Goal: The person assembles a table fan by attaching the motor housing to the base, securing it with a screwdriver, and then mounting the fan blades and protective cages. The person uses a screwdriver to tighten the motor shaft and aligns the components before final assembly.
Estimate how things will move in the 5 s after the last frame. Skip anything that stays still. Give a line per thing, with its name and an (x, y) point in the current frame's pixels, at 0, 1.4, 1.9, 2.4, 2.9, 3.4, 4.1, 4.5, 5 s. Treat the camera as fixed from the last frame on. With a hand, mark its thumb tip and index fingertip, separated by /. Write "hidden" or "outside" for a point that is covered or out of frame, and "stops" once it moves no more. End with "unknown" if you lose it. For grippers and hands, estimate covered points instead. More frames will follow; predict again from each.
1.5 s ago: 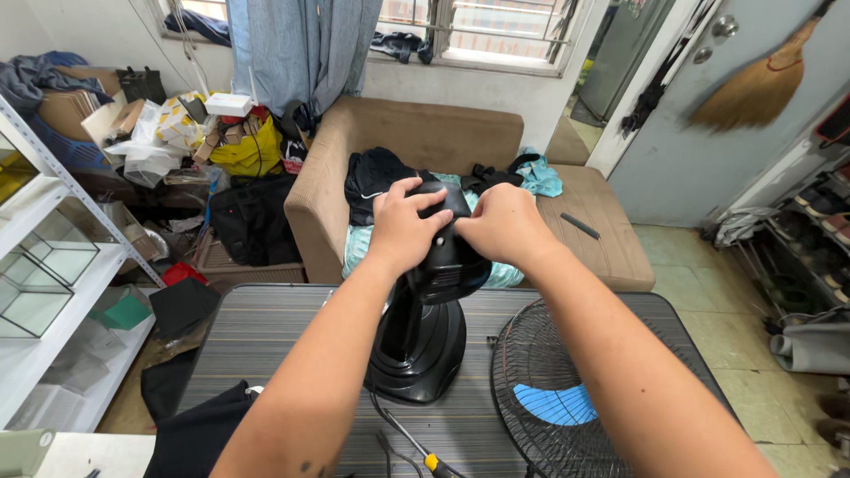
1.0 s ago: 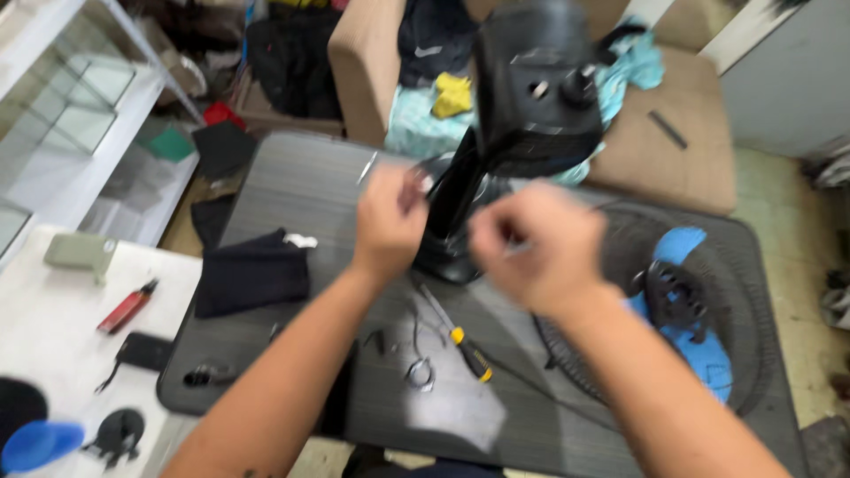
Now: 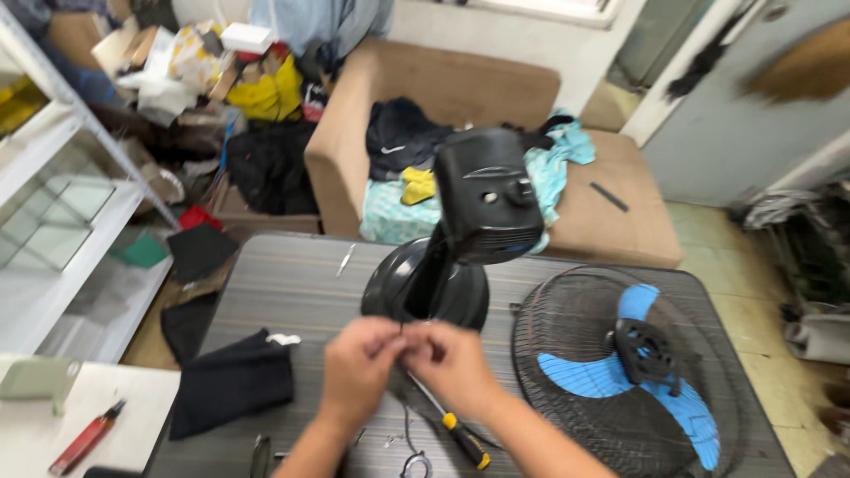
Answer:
black fan stand with motor housing: (458, 246) (478, 245) (483, 244) (484, 249) (481, 241) (488, 235) (473, 239) (471, 223) (467, 240)
small black oscillation knob: (401, 336) (502, 179) (500, 186) (495, 188) (495, 178) stops
left hand: (398, 343)/(394, 334) (496, 178)/(448, 149) (499, 182)/(445, 157) (495, 182)/(448, 153) (452, 202)/(421, 175) (541, 214)/(461, 146) (483, 226)/(476, 134) (459, 222)/(474, 131) (479, 233)/(500, 124)
right hand: (405, 358)/(404, 337) (518, 170)/(536, 140) (512, 182)/(503, 177) (506, 179)/(498, 171) (568, 212)/(554, 204) (456, 217)/(447, 186) (444, 236)/(456, 229) (442, 231)/(459, 229) (438, 264)/(439, 239)

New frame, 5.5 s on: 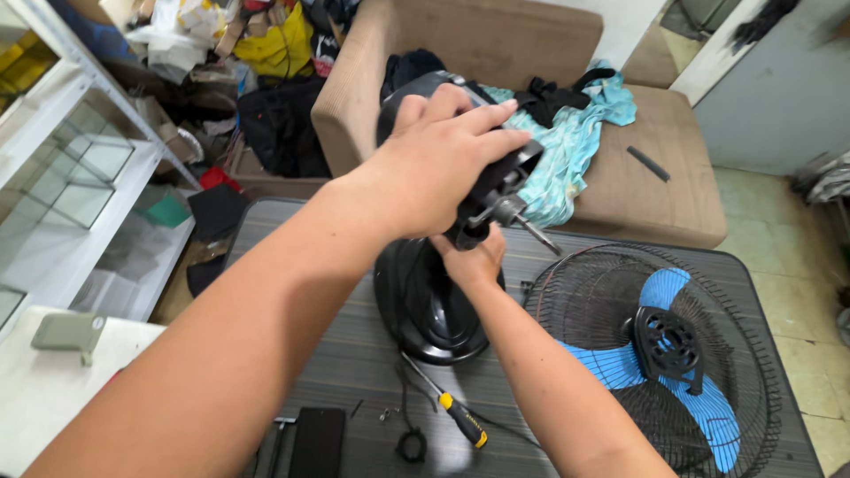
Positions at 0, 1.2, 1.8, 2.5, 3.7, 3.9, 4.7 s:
black fan stand with motor housing: (449, 228) (447, 230) (462, 221) (462, 221) (464, 224) (460, 212) (457, 221)
black vented motor front cover: (667, 345) (667, 345) (667, 345) (667, 345) (551, 223) (551, 226) (500, 204)
left hand: (454, 193)/(522, 138) (469, 227)/(499, 145) (380, 393)/(383, 375) (478, 383)/(480, 361) (483, 108)/(446, 41) (478, 130)/(428, 72) (473, 133)/(427, 84)
right hand: (429, 234)/(459, 216) (447, 225)/(479, 210) (420, 407)/(420, 393) (509, 361)/(514, 349) (491, 270)/(612, 185) (495, 273)/(616, 184) (454, 248)/(563, 168)

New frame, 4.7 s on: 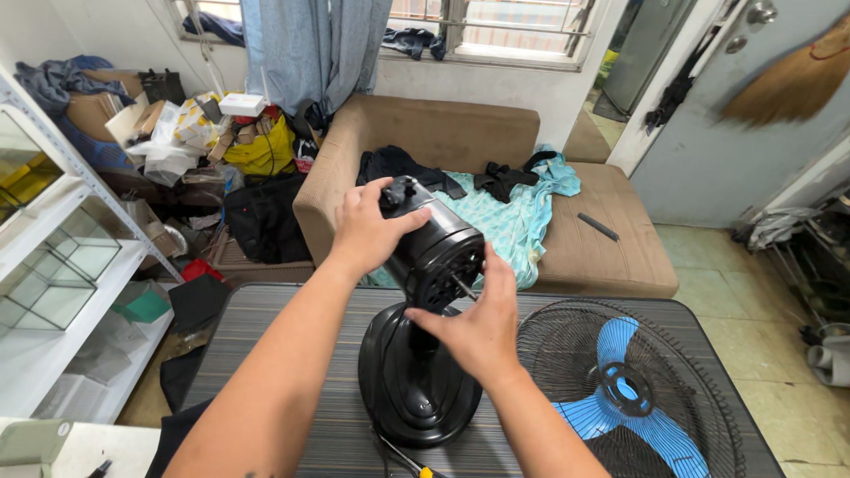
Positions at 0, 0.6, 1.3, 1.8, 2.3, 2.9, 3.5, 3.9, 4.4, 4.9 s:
black fan stand with motor housing: (422, 289) (412, 274) (420, 287) (427, 295) stops
black vented motor front cover: (449, 272) (437, 258) (450, 265) (442, 265) (444, 263) stops
yellow and black screwdriver: (424, 471) (424, 471) (424, 471) (424, 471) (424, 471) (424, 471) (424, 471) (424, 471) (427, 473) outside
left hand: (425, 217)/(387, 181) (414, 295)/(359, 185) (422, 313)/(367, 197) (427, 322)/(374, 254) (418, 308)/(402, 283) (425, 308)/(389, 262) (414, 314)/(388, 281) (393, 409)/(385, 403) outside outside
right hand: (413, 312)/(494, 241) (425, 288)/(474, 226) (483, 264)/(475, 240) (469, 275)/(466, 234) (468, 272)/(465, 232) (469, 275)/(466, 237) (468, 277)/(469, 247) (454, 388)/(455, 381) outside/(438, 471) outside

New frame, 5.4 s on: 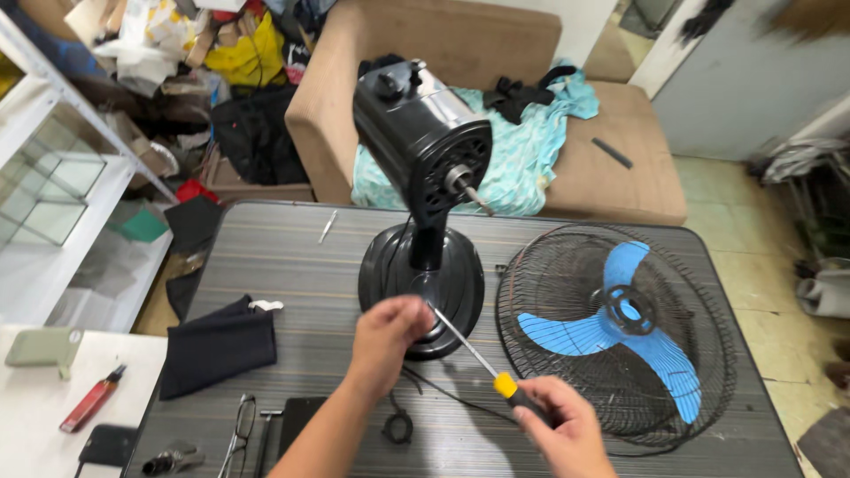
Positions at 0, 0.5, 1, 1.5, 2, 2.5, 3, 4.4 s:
yellow and black screwdriver: (505, 385) (541, 343) (546, 300) (558, 291) (565, 287) (562, 289) (536, 292) (518, 297)
small silver screw: (428, 304) (438, 235) (430, 184) (462, 189) (464, 188) (461, 189) (450, 184) (437, 189)
left hand: (413, 305)/(421, 305) (423, 230)/(434, 217) (423, 192)/(434, 192) (424, 207)/(425, 210) (426, 164)/(438, 110) (421, 165)/(429, 112) (408, 176)/(380, 164) (469, 220)/(473, 236)
right hand: (517, 414)/(517, 393) (551, 378)/(553, 347) (539, 350)/(551, 317) (538, 338)/(551, 305) (541, 338)/(556, 300) (537, 343)/(539, 305) (537, 319)/(521, 322) (518, 354)/(559, 302)

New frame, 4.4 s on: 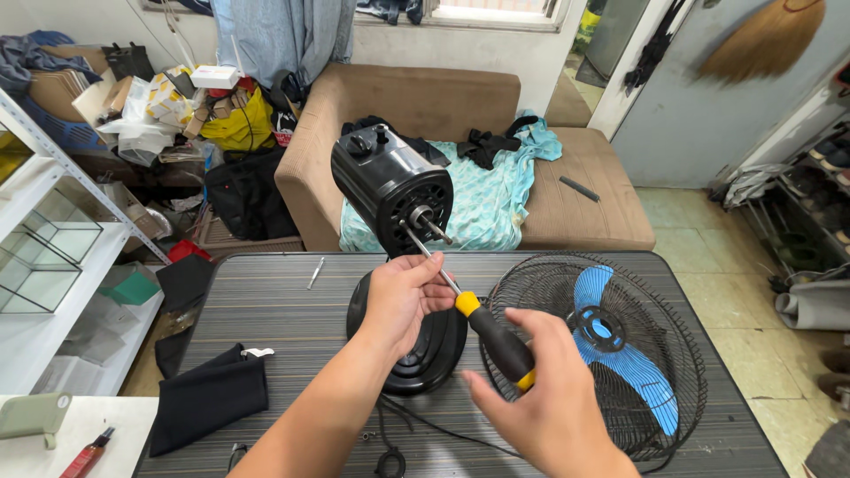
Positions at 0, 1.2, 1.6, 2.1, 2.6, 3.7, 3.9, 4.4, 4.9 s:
right hand: (482, 361)/(512, 312) (497, 348)/(508, 324) (497, 340)/(493, 332) (511, 323)/(517, 299) (487, 369)/(516, 329) (484, 348)/(485, 329) (482, 351)/(480, 336) (498, 326)/(485, 356) (500, 324)/(488, 350)

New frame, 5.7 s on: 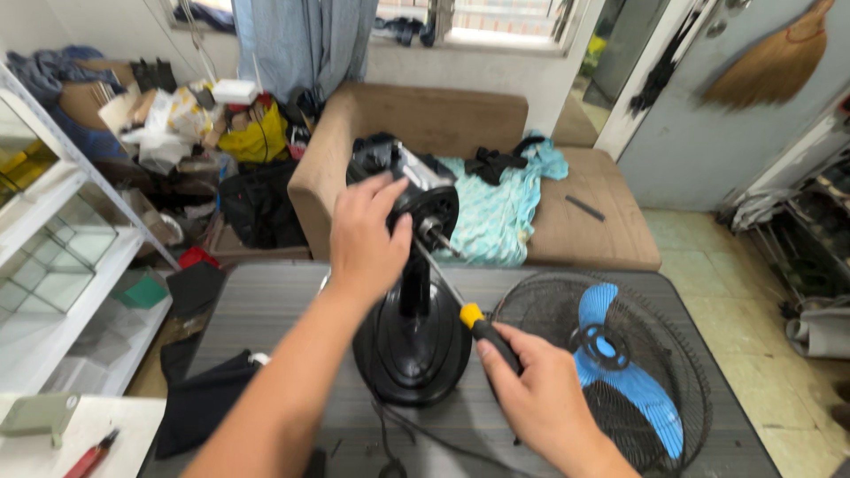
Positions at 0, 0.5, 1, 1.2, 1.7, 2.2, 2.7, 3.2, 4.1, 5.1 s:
yellow and black screwdriver: (470, 315) (478, 365) (440, 425) (442, 427) (507, 399) (558, 381) (560, 376) (531, 362) (517, 291) (529, 278)
small silver screw: (373, 443) (373, 443) (396, 387) (405, 364) (431, 301) (496, 280) (493, 279) (483, 268) (478, 215) (490, 208)
left hand: (403, 222)/(400, 187) (368, 308)/(359, 297) (373, 447)/(377, 444) (375, 449)/(372, 451) (415, 309)/(417, 299) (471, 276)/(474, 271) (469, 277)/(472, 272) (462, 268)/(470, 264) (458, 254)/(463, 245) (467, 256)/(471, 241)
right hand: (484, 350)/(491, 328) (493, 407)/(498, 377) (455, 455)/(459, 435) (458, 453)/(463, 432) (525, 435)/(528, 405) (575, 421)/(578, 389) (576, 415)/(587, 382) (560, 390)/(549, 380) (532, 324)/(539, 298) (543, 316)/(539, 282)

